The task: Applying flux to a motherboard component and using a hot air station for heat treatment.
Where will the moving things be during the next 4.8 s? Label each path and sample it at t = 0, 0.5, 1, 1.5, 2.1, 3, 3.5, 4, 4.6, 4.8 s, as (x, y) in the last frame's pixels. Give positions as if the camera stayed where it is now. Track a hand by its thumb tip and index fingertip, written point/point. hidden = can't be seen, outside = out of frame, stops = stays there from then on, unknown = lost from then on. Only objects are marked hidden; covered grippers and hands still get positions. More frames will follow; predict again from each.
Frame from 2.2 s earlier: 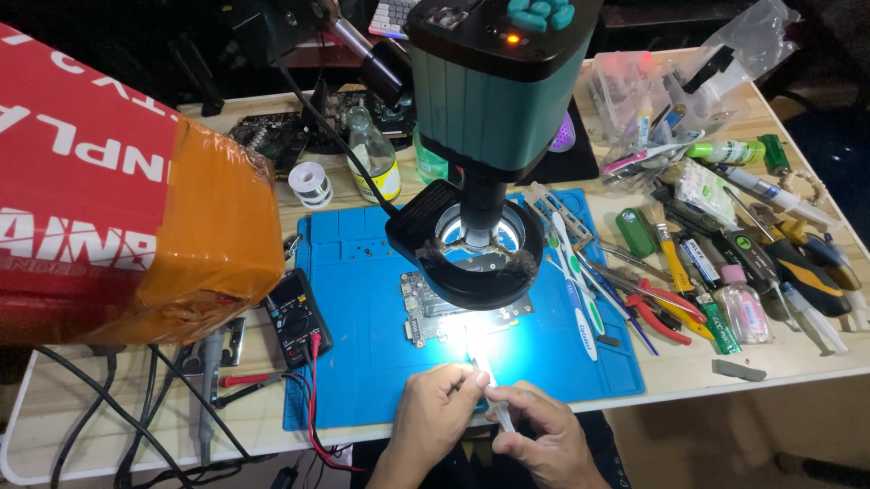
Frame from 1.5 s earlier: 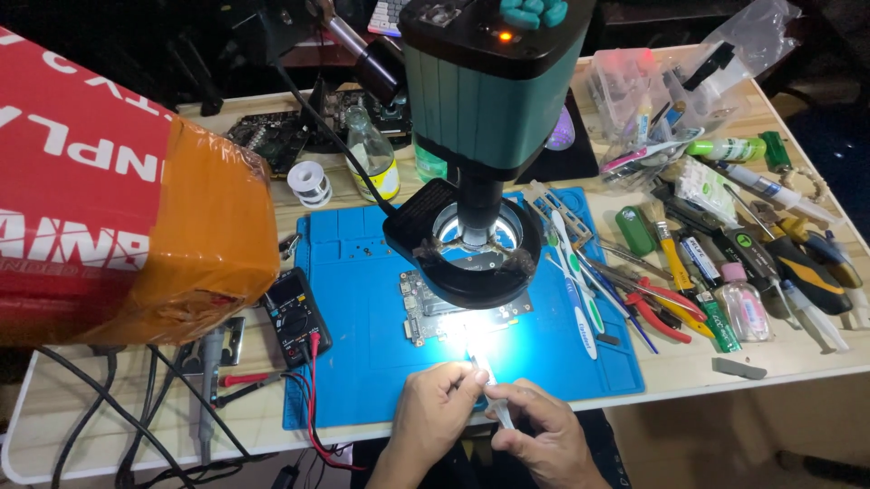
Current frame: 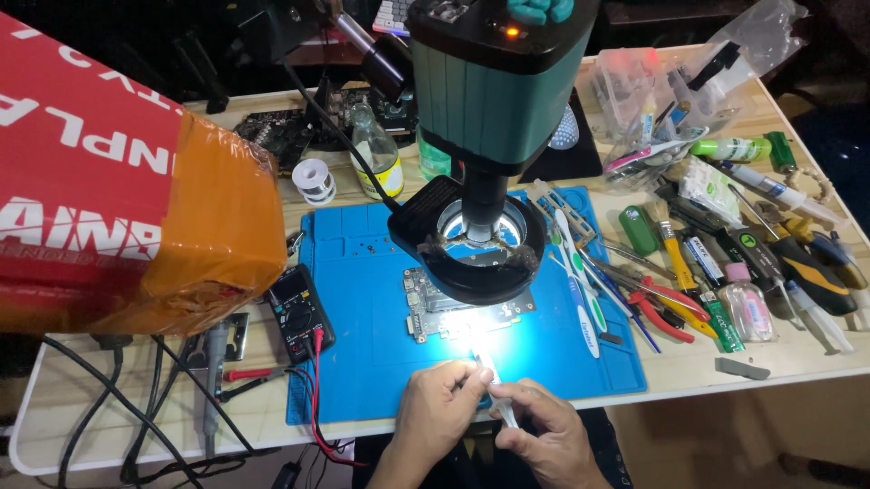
white flux syringe: (499, 395) (500, 395) (499, 393) (500, 393) (501, 395) (480, 406) (390, 345) (379, 257) (374, 225) (371, 232)
metal tweezers: (647, 285) (647, 285) (647, 285) (647, 285) (647, 285) (647, 285) (647, 285) (647, 285) (655, 290) (706, 282)
left hand: (486, 372)/(481, 392) (485, 371)/(476, 395) (485, 370)/(481, 391) (486, 370)/(482, 391) (486, 370)/(487, 384) (476, 369)/(455, 403) (386, 340)/(388, 352) (383, 273)/(370, 269) (375, 241)/(360, 246) (373, 244)/(357, 249)
right hand: (501, 434)/(489, 388) (500, 435)/(489, 388) (500, 434)/(490, 387) (501, 432)/(490, 387) (503, 435)/(493, 387) outside/(492, 398) (613, 312)/(619, 306) (623, 316)/(633, 306) (660, 291)/(663, 280) (692, 271)/(686, 262)

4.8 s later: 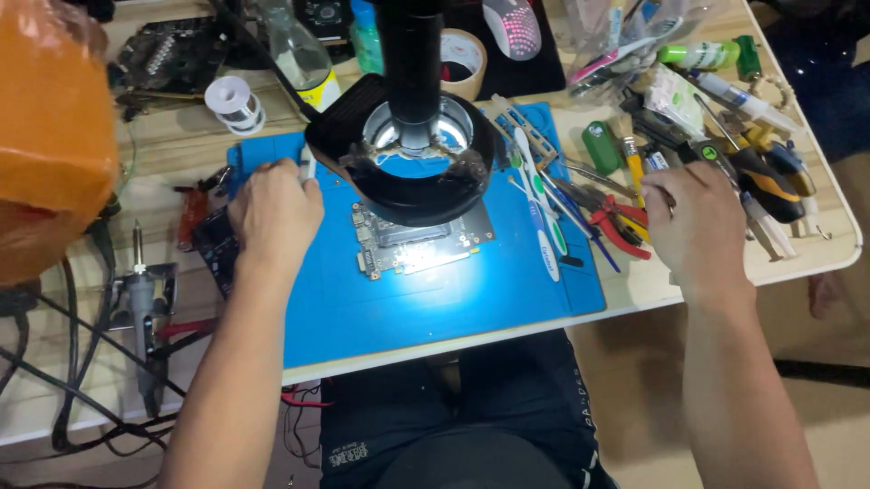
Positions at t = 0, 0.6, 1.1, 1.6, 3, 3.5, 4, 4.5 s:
white flux syringe: (307, 166) (309, 173) (305, 186) stops
metal tweezers: (665, 198) (620, 186) (615, 208) (572, 221) (489, 277) (453, 235) stops
left hand: (310, 179)/(293, 186) (312, 183)/(291, 188) (351, 255)/(348, 240) (353, 260)/(354, 250) (354, 258)/(355, 250) (363, 260)/(355, 247) (375, 264)/(359, 245) (373, 267)/(360, 247)
right hand: (651, 189)/(646, 181) (630, 178)/(623, 172) (618, 203)/(616, 195) (573, 226)/(579, 219) (477, 292)/(475, 275) (438, 228)/(444, 218) (448, 234)/(445, 214) (440, 238)/(438, 226)

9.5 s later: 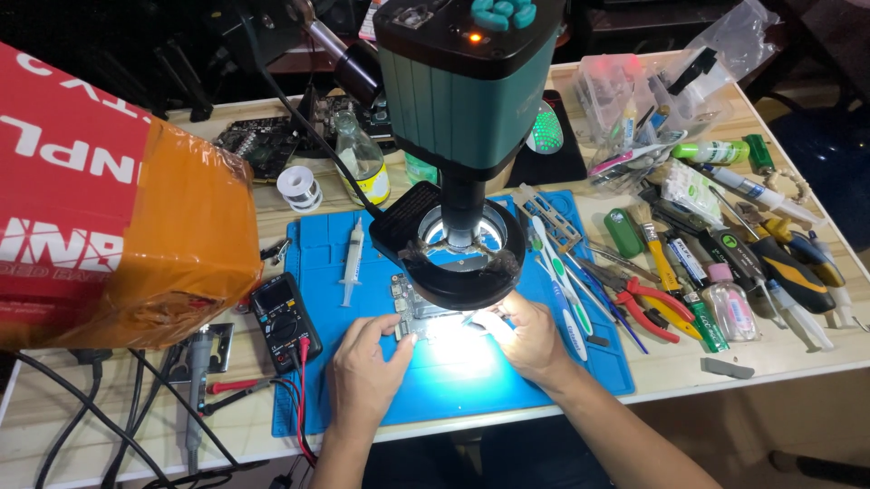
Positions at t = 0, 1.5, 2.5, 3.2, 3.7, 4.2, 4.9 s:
right hand: (469, 322)/(471, 306) (474, 318)/(470, 304) (471, 321)/(471, 305) (470, 327)/(476, 302) (481, 317)/(495, 291) (469, 298)/(477, 299) (475, 314)/(485, 320)

